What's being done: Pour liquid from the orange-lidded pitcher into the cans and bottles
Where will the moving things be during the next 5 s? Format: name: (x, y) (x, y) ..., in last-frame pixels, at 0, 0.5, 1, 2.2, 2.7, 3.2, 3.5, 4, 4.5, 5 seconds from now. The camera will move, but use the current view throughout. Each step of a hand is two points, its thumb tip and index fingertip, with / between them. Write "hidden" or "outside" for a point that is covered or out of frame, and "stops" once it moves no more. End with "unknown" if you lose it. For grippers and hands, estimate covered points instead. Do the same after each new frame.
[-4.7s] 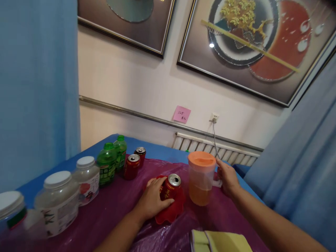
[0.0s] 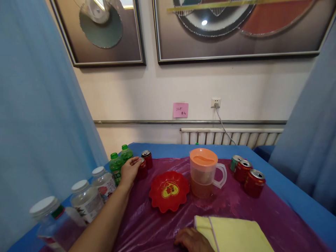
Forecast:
red drink can: (141, 168) (141, 165) (143, 164) (168, 175) (165, 178) (165, 179) (167, 180) (167, 182) stops
orange-lidded pitcher: (203, 173) (203, 173) (203, 173) (203, 173) (203, 172) (202, 171) (201, 171) (197, 172) (194, 173) (195, 174)
left hand: (143, 159)/(141, 158) (145, 165)/(142, 157) (149, 163)/(144, 156) (169, 182)/(168, 164) (167, 185)/(164, 171) (167, 186)/(165, 172) (167, 189)/(166, 173) (169, 192)/(168, 174) (170, 195)/(168, 175) (170, 195)/(169, 175)
right hand: outside/(172, 246) outside/(173, 248) (185, 240)/(183, 233) (201, 198)/(202, 187) (217, 165)/(217, 171) unknown

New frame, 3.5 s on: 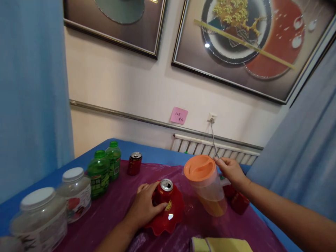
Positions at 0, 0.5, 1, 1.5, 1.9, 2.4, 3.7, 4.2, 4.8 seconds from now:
left hand: (164, 204)/(163, 184) (165, 209)/(165, 186) (166, 212)/(166, 187) (166, 213)/(166, 187) stops
right hand: (213, 158)/(223, 169) (204, 160)/(217, 168) (197, 161)/(212, 167) stops

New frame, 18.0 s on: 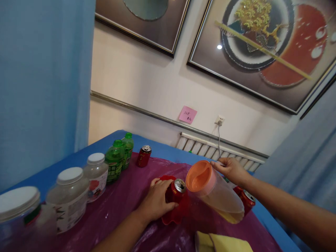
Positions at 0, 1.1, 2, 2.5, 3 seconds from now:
red drink can: (176, 191) (177, 192) (176, 191) (174, 187) (172, 185)
orange-lidded pitcher: (214, 192) (214, 193) (212, 187) (211, 184) (218, 183)
left hand: (176, 208)/(176, 183) (176, 209)/(177, 184) (176, 207)/(177, 182) (173, 196)/(173, 177) (171, 193)/(168, 175)

